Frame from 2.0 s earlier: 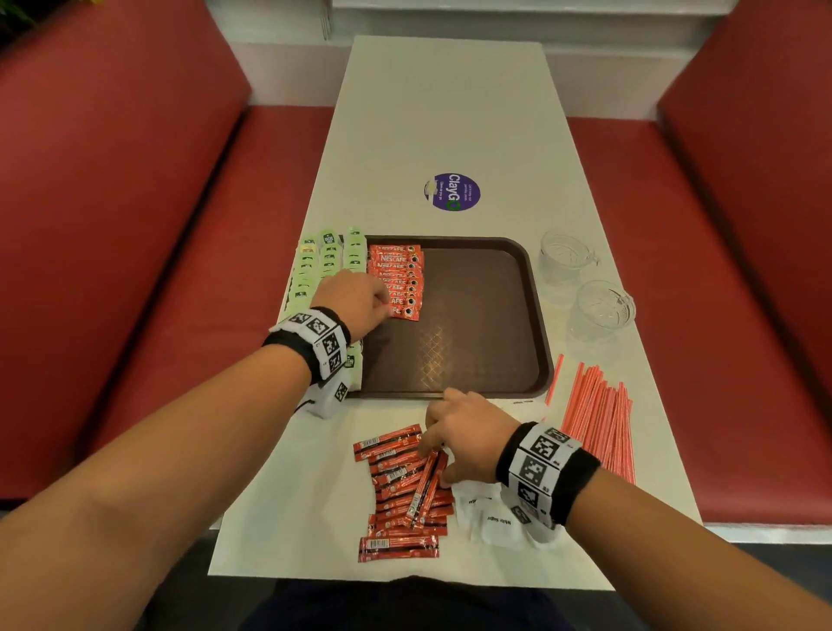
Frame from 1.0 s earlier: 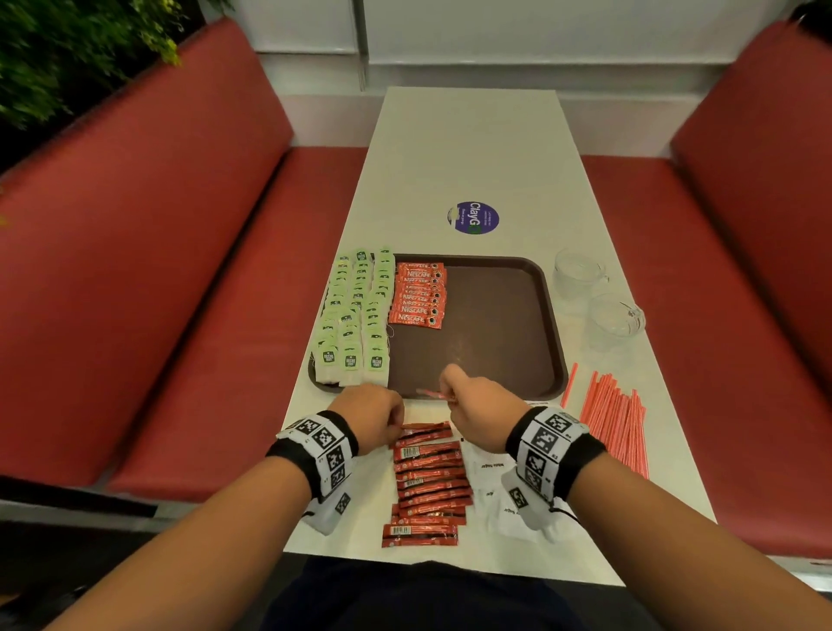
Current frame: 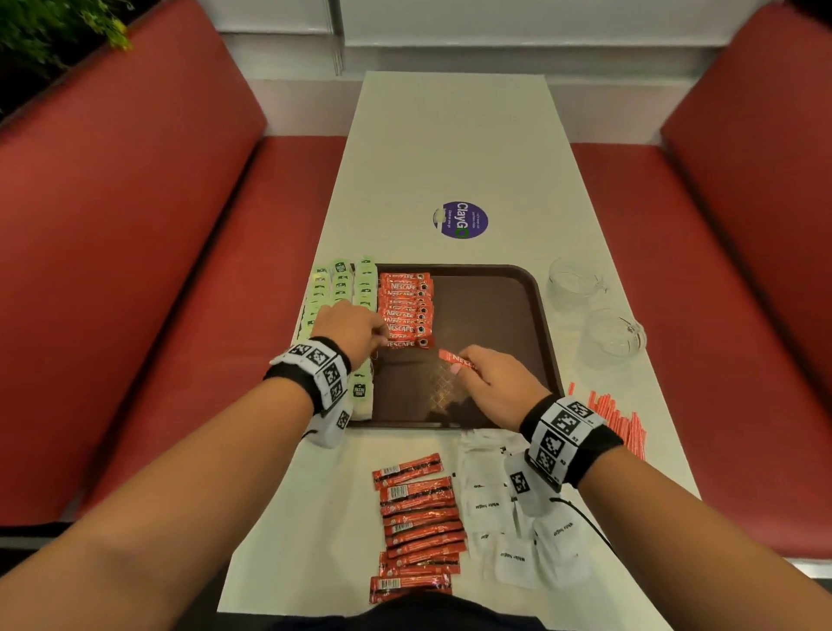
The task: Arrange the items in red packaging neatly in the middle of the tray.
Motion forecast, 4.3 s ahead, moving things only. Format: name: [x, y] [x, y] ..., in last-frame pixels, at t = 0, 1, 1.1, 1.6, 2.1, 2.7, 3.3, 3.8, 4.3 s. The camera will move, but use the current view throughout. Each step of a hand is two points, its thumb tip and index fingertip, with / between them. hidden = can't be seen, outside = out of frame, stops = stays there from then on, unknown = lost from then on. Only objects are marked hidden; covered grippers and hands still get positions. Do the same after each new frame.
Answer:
red Nescafe sachet: [455, 359] [454, 361] [453, 362] [406, 352] [411, 356] [414, 349] [405, 348] stops
red Nescafe sachet: [407, 470] [407, 470] [407, 470] [407, 470] [404, 470] [401, 462] [442, 417] [462, 433] [451, 408]
red Nescafe sachet: [416, 489] [416, 489] [416, 489] [416, 489] [416, 489] [416, 489] [416, 489] [428, 460] [416, 414]
left hand: [387, 336]/[383, 339] [429, 323]/[418, 325] [443, 331]/[436, 335] [388, 344]/[382, 346] [397, 340]/[387, 339] [409, 339]/[400, 334] [417, 484]/[410, 467] [421, 460]/[416, 455] [426, 423]/[419, 402]
right hand: [452, 363]/[456, 375] [462, 367]/[455, 366] [460, 367]/[452, 365] [439, 419]/[432, 393] [427, 463]/[420, 445] [434, 449]/[428, 453] [460, 424]/[448, 417] [449, 432]/[469, 456] [446, 413]/[457, 423]

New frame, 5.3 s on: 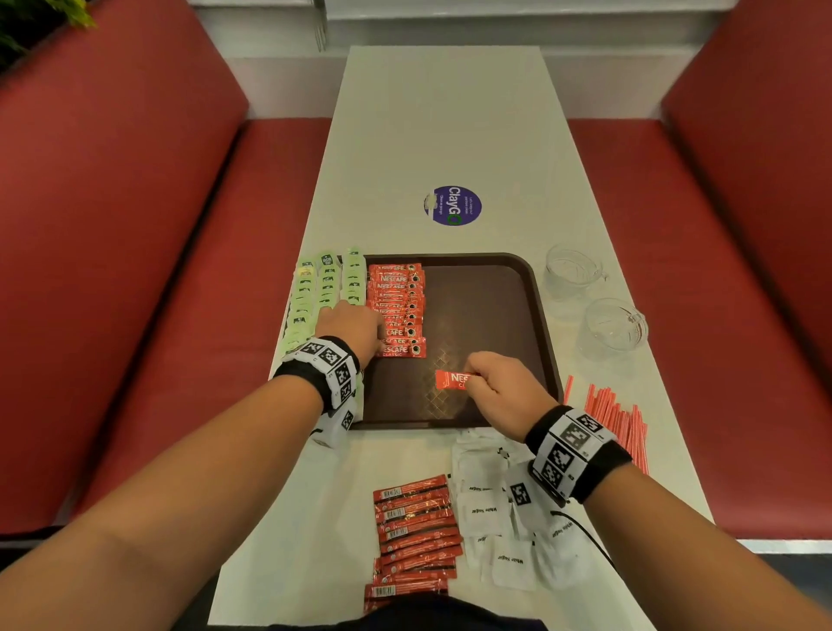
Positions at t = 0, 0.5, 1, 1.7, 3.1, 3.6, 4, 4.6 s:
red Nescafe sachet: [454, 380] [444, 378] [401, 346] [398, 354] [391, 368] [391, 368] hidden hidden
red Nescafe sachet: hidden hidden hidden hidden [393, 422] [393, 395] [404, 358] [407, 367]
red Nescafe sachet: hidden hidden hidden hidden hidden [430, 365] [450, 338] [461, 338]
red Nescafe sachet: hidden hidden hidden hidden [416, 430] [430, 360] [452, 333] [466, 334]
left hand: [384, 343]/[381, 338] [404, 344]/[401, 334] [391, 344]/[393, 343] [379, 355]/[374, 350] [366, 417]/[367, 423] [379, 389]/[381, 390] [381, 353]/[383, 354] [391, 358]/[387, 351]
right hand: [468, 377]/[474, 393] [456, 383]/[453, 386] [437, 393]/[435, 351] [420, 540]/[400, 467] [434, 432]/[431, 429] [415, 384]/[412, 384] [443, 350]/[444, 354] [463, 352]/[461, 362]

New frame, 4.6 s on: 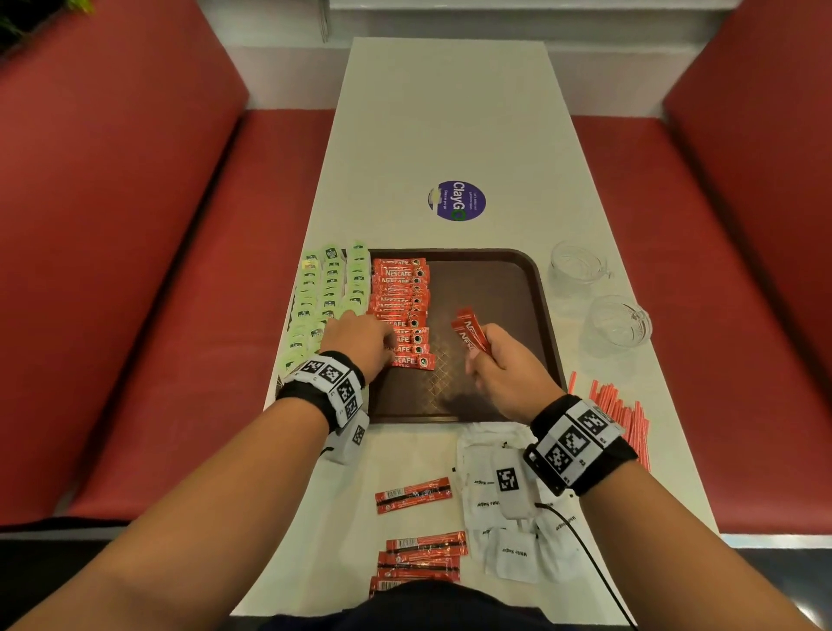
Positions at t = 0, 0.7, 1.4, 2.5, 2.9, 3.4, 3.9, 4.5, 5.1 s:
red Nescafe sachet: [468, 333] [446, 349] [406, 362] [416, 364] hidden hidden hidden hidden hidden
red Nescafe sachet: [473, 329] [461, 337] [466, 319] [448, 350] [407, 361] [410, 370] [406, 378] stops
red Nescafe sachet: [413, 494] [413, 494] [413, 494] [413, 494] [413, 494] [402, 497] [396, 476] [453, 439] [464, 453]
red Nescafe sachet: [426, 543] [426, 543] [426, 543] [426, 543] [426, 543] [426, 543] [426, 543] [426, 543] [422, 493]
red Nescafe sachet: [419, 569] [419, 569] [419, 569] [419, 569] [419, 569] [419, 569] [419, 569] [419, 569] [414, 506]
red Nescafe sachet: [409, 586] [409, 586] [409, 586] [409, 586] [409, 586] [409, 586] [409, 586] [409, 586] [397, 519]
left hand: [395, 352]/[392, 345] [439, 328]/[437, 332] [384, 356]/[381, 360] [431, 328]/[431, 328] [385, 352]/[386, 352] [389, 363]/[385, 363] [402, 373]/[398, 365] [424, 515]/[419, 499] [400, 523]/[404, 498]
right hand: [470, 347]/[468, 356] [447, 351]/[452, 360] [465, 332]/[468, 347] [453, 356]/[455, 372] [436, 388]/[441, 354] [415, 486]/[412, 456] [423, 466]/[417, 471] [461, 453]/[475, 460] [470, 462]/[484, 473]

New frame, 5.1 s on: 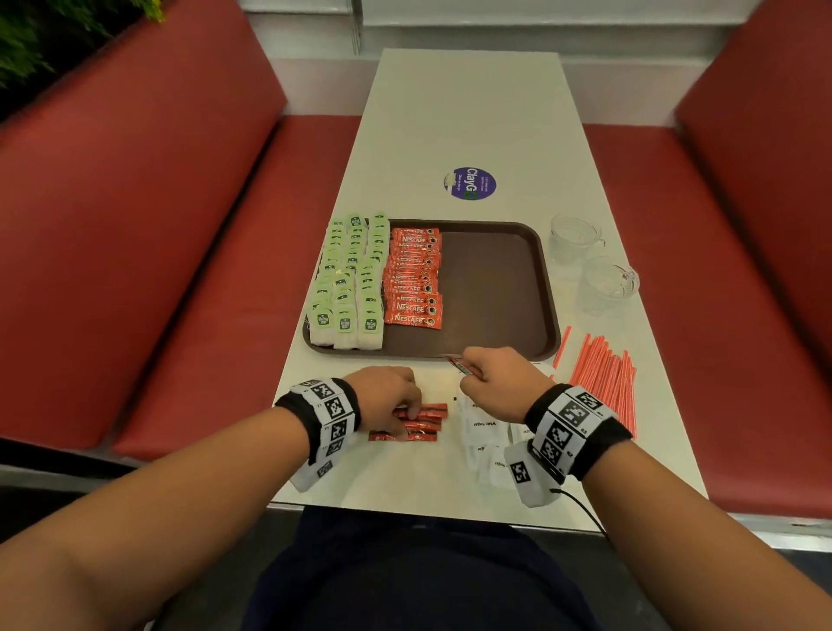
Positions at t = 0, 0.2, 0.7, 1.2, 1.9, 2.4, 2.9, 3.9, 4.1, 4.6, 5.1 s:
red Nescafe sachet: [463, 367] [457, 358] [457, 341] [466, 306] [457, 309] [449, 312] [453, 313] [417, 322] stops
red Nescafe sachet: [426, 410] [426, 405] [432, 348] [419, 320] [419, 320] [420, 313] [420, 313] hidden hidden hidden hidden
red Nescafe sachet: [419, 425] [418, 418] [406, 410] [406, 410] [406, 410] [406, 410] [406, 410] [406, 410] [406, 410] [400, 398] [436, 341]
left hand: [406, 436]/[411, 417] [408, 412]/[411, 401] [418, 348]/[425, 347] [402, 316]/[401, 317] [409, 329]/[406, 315] [397, 330]/[389, 311] [424, 309]/[416, 308] [403, 322]/[403, 318] [406, 322]/[402, 320] [406, 318]/[398, 319] [401, 425]/[398, 405]
right hand: [469, 378]/[480, 382] [471, 366]/[473, 366] [447, 353]/[454, 358] [468, 322]/[471, 315] [470, 321]/[471, 320] [460, 322]/[462, 322] [459, 319]/[457, 321] [437, 348]/[442, 330] [419, 388]/[421, 369] [422, 405]/[419, 397] [436, 359]/[430, 348]

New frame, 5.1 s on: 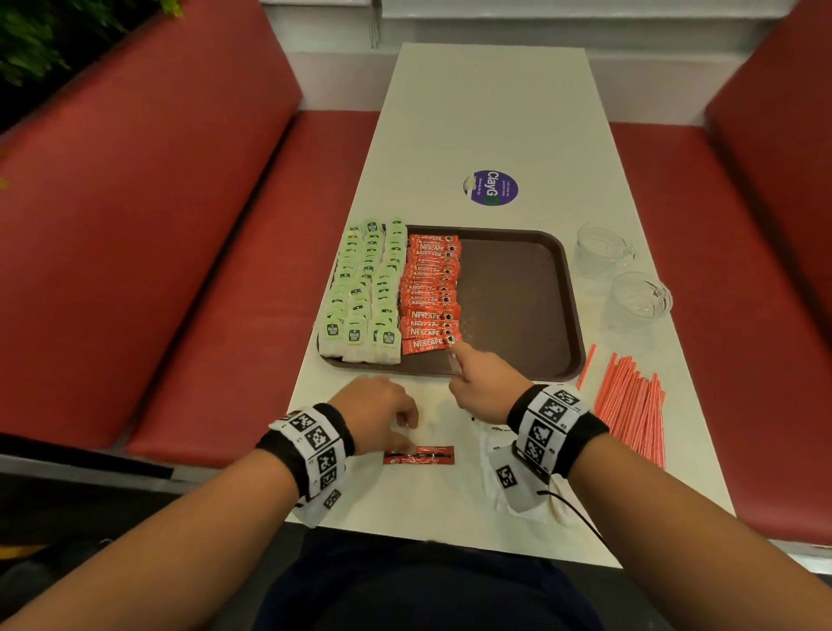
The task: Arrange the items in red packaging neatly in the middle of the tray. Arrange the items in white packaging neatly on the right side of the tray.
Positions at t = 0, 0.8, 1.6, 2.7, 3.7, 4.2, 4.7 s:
red Nescafe sachet: [455, 360] [471, 347] [478, 335] [440, 360] [432, 359] stops
red Nescafe sachet: [419, 455] [436, 359] [434, 348] stops
small stack of white sugar packets: hidden hidden [498, 387] [501, 386] [508, 390] [512, 350] [515, 314]
left hand: [417, 447]/[413, 425] [438, 370]/[427, 360] [424, 336]/[421, 334] [426, 344]/[421, 337] [508, 381]/[504, 379] [503, 341]/[508, 344] [502, 320]/[498, 301]
right hand: [454, 379]/[449, 366] [454, 352]/[463, 365] [493, 334]/[485, 343] [490, 403]/[496, 376] [521, 381]/[517, 387] [507, 366]/[521, 359] [506, 321]/[501, 310]

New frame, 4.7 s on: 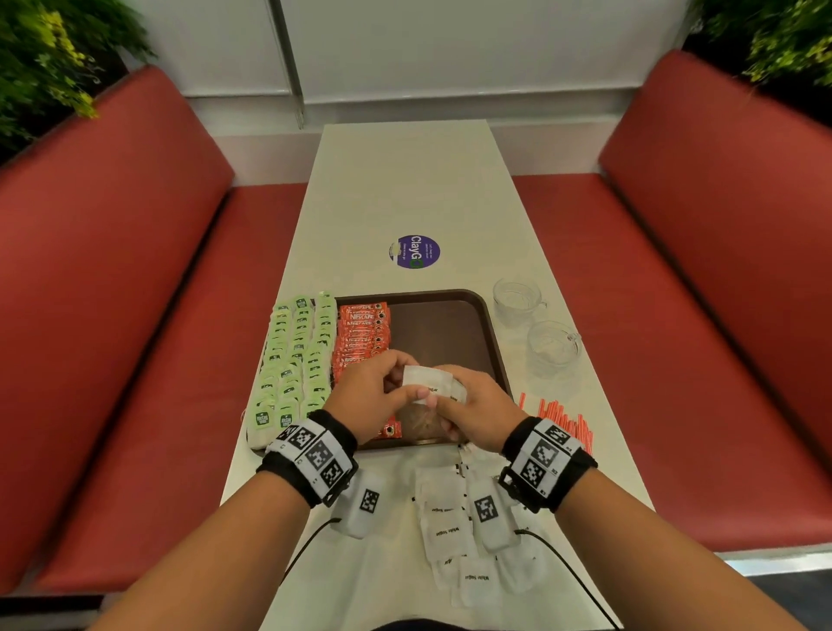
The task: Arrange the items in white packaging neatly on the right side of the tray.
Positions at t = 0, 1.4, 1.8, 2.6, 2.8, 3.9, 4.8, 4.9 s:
white sugar packet: hidden [413, 304] [413, 302] [415, 285] stops
white sugar packet: hidden [449, 316] [443, 317] [426, 286] [408, 286] [416, 288] stops
white sugar packet: hidden hidden hidden [458, 320] [459, 328] [450, 325] [407, 314] [407, 314]
small stack of white sugar packets: [434, 384] [454, 341] [448, 341] [459, 323] [461, 330] [454, 327] [467, 325] [467, 326]
left hand: [424, 391]/[418, 372] [408, 309]/[408, 300] [413, 311]/[407, 299] [419, 296]/[417, 297] [400, 290]/[396, 291] [439, 290]/[433, 296] [404, 309]/[400, 308] [404, 308]/[401, 302]
right hand: [426, 392]/[421, 382] [448, 342]/[443, 337] [446, 340]/[441, 336] [442, 326]/[443, 320] [458, 334]/[449, 328] [448, 334]/[449, 319] [466, 325]/[464, 327] [468, 329]/[463, 327]

